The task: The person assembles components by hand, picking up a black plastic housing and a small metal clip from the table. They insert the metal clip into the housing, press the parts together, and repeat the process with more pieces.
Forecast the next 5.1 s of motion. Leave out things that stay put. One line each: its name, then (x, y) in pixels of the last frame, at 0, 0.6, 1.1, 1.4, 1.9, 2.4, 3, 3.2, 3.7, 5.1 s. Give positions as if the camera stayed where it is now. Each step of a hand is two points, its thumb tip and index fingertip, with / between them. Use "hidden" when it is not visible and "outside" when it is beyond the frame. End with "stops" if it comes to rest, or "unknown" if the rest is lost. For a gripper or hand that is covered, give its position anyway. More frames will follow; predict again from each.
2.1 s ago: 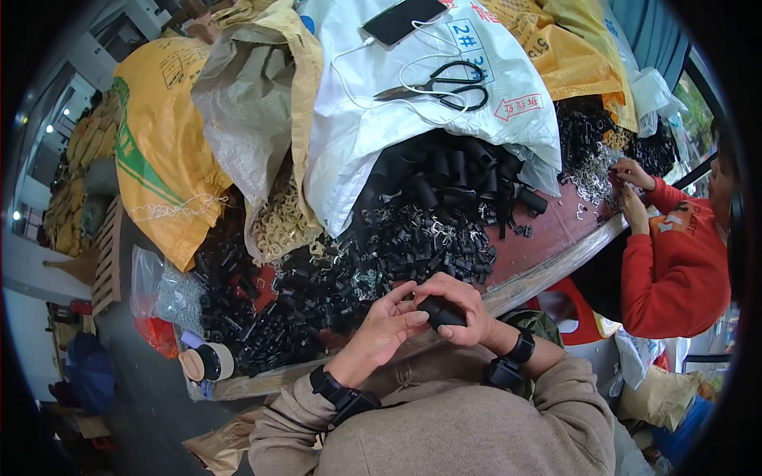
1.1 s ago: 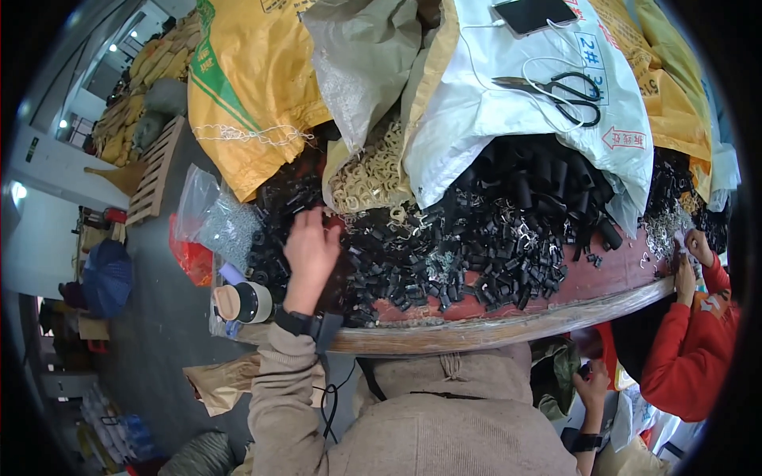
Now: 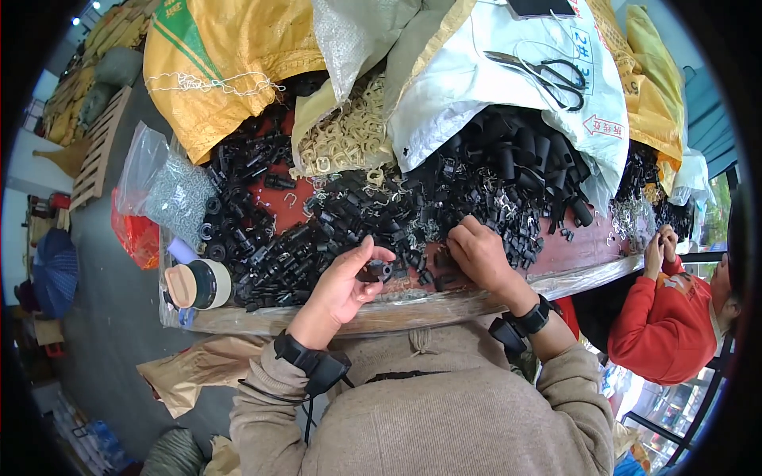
black plastic housing: (377, 271) (391, 264) (411, 234) (402, 220) (403, 227) (398, 222) (408, 234) (409, 235) (433, 224) (429, 227)
left hand: (365, 243)/(387, 257) (412, 272)/(412, 259) (437, 239)/(434, 236) (427, 221)/(424, 223) (427, 224)/(422, 228) (420, 218)/(419, 224) (430, 232)/(427, 232) (432, 233)/(429, 232) (420, 228)/(431, 219) (424, 233)/(435, 228)
right hand: (451, 245)/(456, 244) (433, 260)/(434, 254) (442, 233)/(439, 239) (434, 219)/(430, 226) (431, 225)/(428, 232) (431, 220)/(431, 227) (440, 230)/(437, 240) (440, 235)/(439, 243) (441, 238)/(443, 234) (504, 196)/(504, 197)

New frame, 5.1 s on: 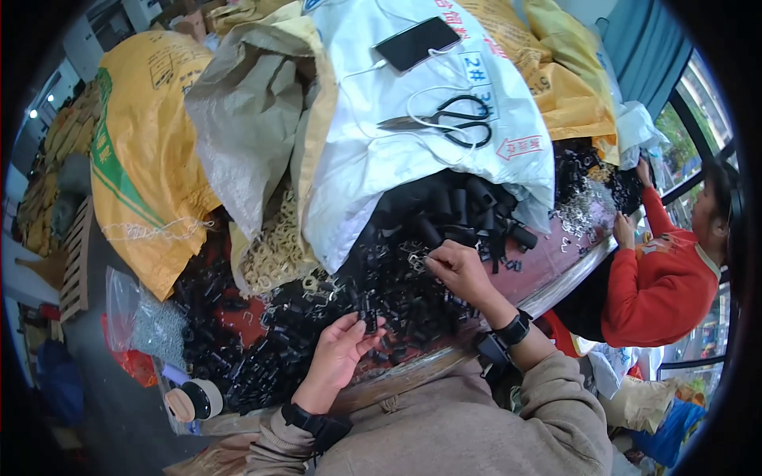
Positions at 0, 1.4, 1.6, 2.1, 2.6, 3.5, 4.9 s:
black plastic housing: (368, 314) (380, 305) (382, 306) (376, 321) (378, 311) (390, 317) (316, 334)
small metal clip: (425, 261) (399, 307) (398, 313) (394, 325) (392, 318) (393, 328) (320, 342)
left hand: (364, 321)/(374, 313) (371, 313)/(384, 301) (369, 314)/(385, 304) (366, 330)/(381, 317) (367, 321)/(376, 309) (379, 330)/(383, 317) (314, 347)/(325, 333)
right hand: (435, 258)/(437, 258) (407, 299)/(406, 302) (401, 301)/(400, 304) (403, 318)/(403, 324) (399, 311)/(401, 315) (402, 327)/(402, 324) (327, 344)/(328, 330)

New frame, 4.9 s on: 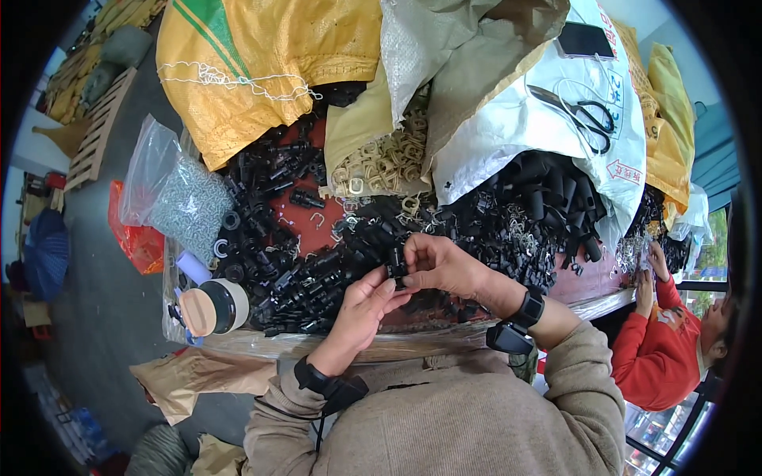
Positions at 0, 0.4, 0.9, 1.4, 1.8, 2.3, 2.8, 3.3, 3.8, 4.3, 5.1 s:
black plastic housing: (398, 265) (396, 269) (449, 268) (455, 262) (464, 286) (465, 291) (454, 272) (454, 283) (457, 271) (473, 279) (474, 269)
small metal clip: (399, 276) (398, 278) (449, 276) (453, 271) hidden hidden hidden hidden hidden hidden hidden
beige plastic clip: (411, 205) (419, 204) (469, 269) (471, 276) (473, 304) (467, 299) (454, 281) (454, 294) (457, 280) (473, 288) (471, 279)
small black plastic clip: hidden hidden hidden hidden hidden hidden hidden hidden hidden (503, 277) (476, 278)
left hand: (393, 279)/(405, 267) (387, 280)/(403, 268) (438, 279)/(450, 261) (446, 272)/(456, 255) (454, 297)/(463, 285) (456, 298)/(465, 294) (447, 281)/(455, 277) (446, 295)/(454, 287) (450, 280)/(456, 274) (469, 291)/(472, 279) (465, 282)/(469, 271)
right hand: (407, 281)/(413, 266) (427, 221)/(430, 214) (479, 271)/(472, 279) (480, 277)/(475, 279) (482, 299)/(481, 296) (476, 300)/(478, 296) (517, 267)/(524, 255) (517, 265)/(525, 256) (514, 270)/(519, 261) (510, 280)/(507, 280) (479, 288)/(483, 283)

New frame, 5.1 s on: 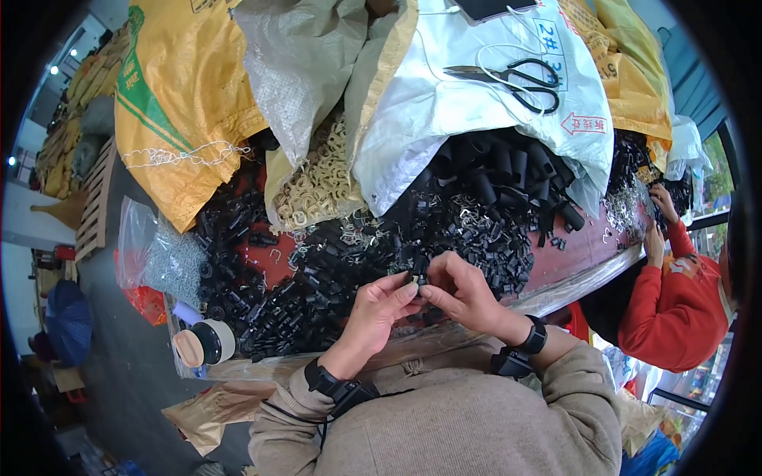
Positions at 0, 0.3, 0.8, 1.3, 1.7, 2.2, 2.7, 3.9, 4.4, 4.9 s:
black plastic housing: (419, 273) (431, 298) (426, 284) (417, 286) (425, 287) (431, 294) hidden hidden hidden hidden
beige plastic clip: (417, 283) (425, 299) (417, 283) (408, 288) (415, 284) (424, 293) hidden hidden hidden hidden
small black plastic clip: (421, 281) (431, 302) (424, 288) (414, 292) (421, 290) (427, 299) hidden hidden hidden hidden
black plastic sleeve: hidden hidden hidden (548, 168) (492, 267) (448, 293) (453, 318) hidden hidden hidden
black plastic housing: hidden hidden hidden hidden hidden hidden hidden (261, 282) (370, 299) (415, 316)
left hand: (411, 287)/(419, 274) (424, 304)/(438, 298) (418, 289)/(429, 280) (409, 293)/(416, 282) (413, 290)/(420, 277) (426, 296)/(430, 285) (432, 303)/(437, 289) (269, 288)/(266, 276) (373, 306)/(377, 292) (429, 316)/(424, 311)
right hand: (425, 291)/(432, 284) (435, 310)/(435, 291) (507, 194)/(517, 175) (554, 180)/(561, 166) (502, 249)/(487, 244) (447, 280)/(442, 275) (452, 341)/(430, 294) (488, 302)/(485, 296) (440, 290)/(442, 289) (436, 310)/(431, 315)

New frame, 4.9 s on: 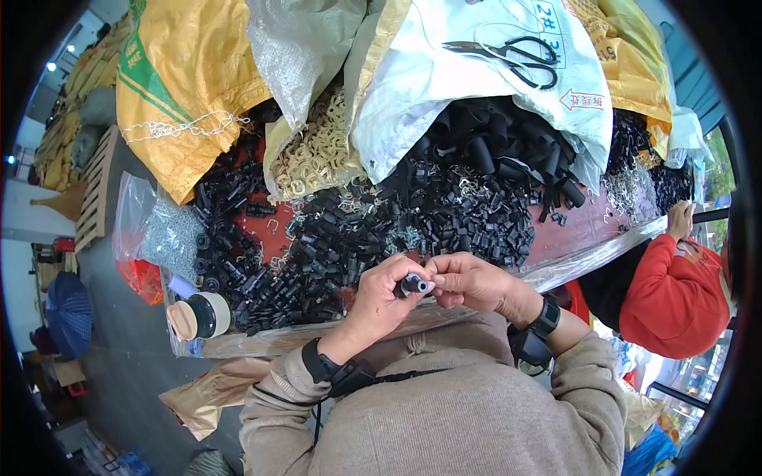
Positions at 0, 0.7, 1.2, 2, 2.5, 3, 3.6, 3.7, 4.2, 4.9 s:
black plastic housing: (413, 284) (419, 257) (430, 271) (426, 254) (419, 254) (419, 243) (425, 251) (420, 248) (413, 239) (423, 262)
small metal clip: hidden hidden hidden hidden (480, 203) (467, 209) (436, 260) (433, 260) (426, 250) hidden
left hand: (427, 285)/(423, 279) (409, 258)/(427, 247) (421, 279)/(435, 264) (416, 261)/(428, 254) (409, 265)/(421, 255) (409, 251)/(421, 243) (415, 261)/(425, 248) (411, 259)/(420, 246) (404, 251)/(413, 241) (409, 267)/(422, 258)
right hand: (434, 278)/(430, 284) (438, 264)/(441, 262) (437, 289)/(439, 285) (473, 189)/(479, 188) (480, 201)/(481, 204) (473, 210)/(473, 217) (440, 254)/(439, 258) (439, 256)/(439, 257) (440, 255)/(438, 245) (434, 295)/(423, 272)

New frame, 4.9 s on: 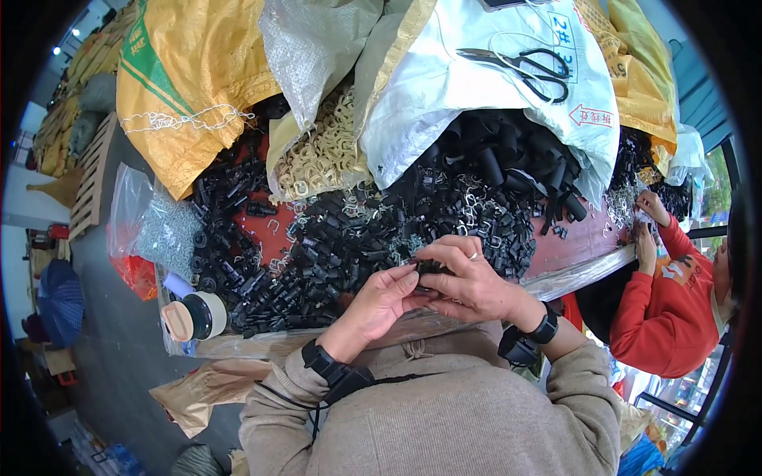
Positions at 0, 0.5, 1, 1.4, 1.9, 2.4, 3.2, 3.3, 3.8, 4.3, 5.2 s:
black plastic housing: (427, 271) (428, 269) (420, 259) (419, 255) (419, 255) (417, 250) (421, 243) (421, 243) (431, 262) (433, 260) (431, 270)
small metal clip: hidden hidden hidden hidden (476, 215) (488, 207) (436, 258) (436, 258) (441, 271) (435, 270) hidden
left hand: (413, 276)/(426, 268) (412, 273)/(425, 265) (406, 264)/(419, 262) (404, 260)/(417, 260) (404, 260)/(416, 260) (402, 257)/(415, 253) (408, 254)/(423, 243) (409, 255)/(423, 243) (417, 271)/(430, 262) (418, 266)/(428, 259) (422, 277)/(429, 269)
right hand: (437, 305)/(427, 282) (448, 300)/(439, 275) (481, 227)/(483, 216) (472, 220)/(475, 214) (480, 220)/(483, 214) (485, 215)/(490, 217) (446, 252)/(447, 258) (445, 252)/(446, 257) (452, 268)/(455, 268) (445, 271)/(449, 266) (439, 285)/(449, 278)

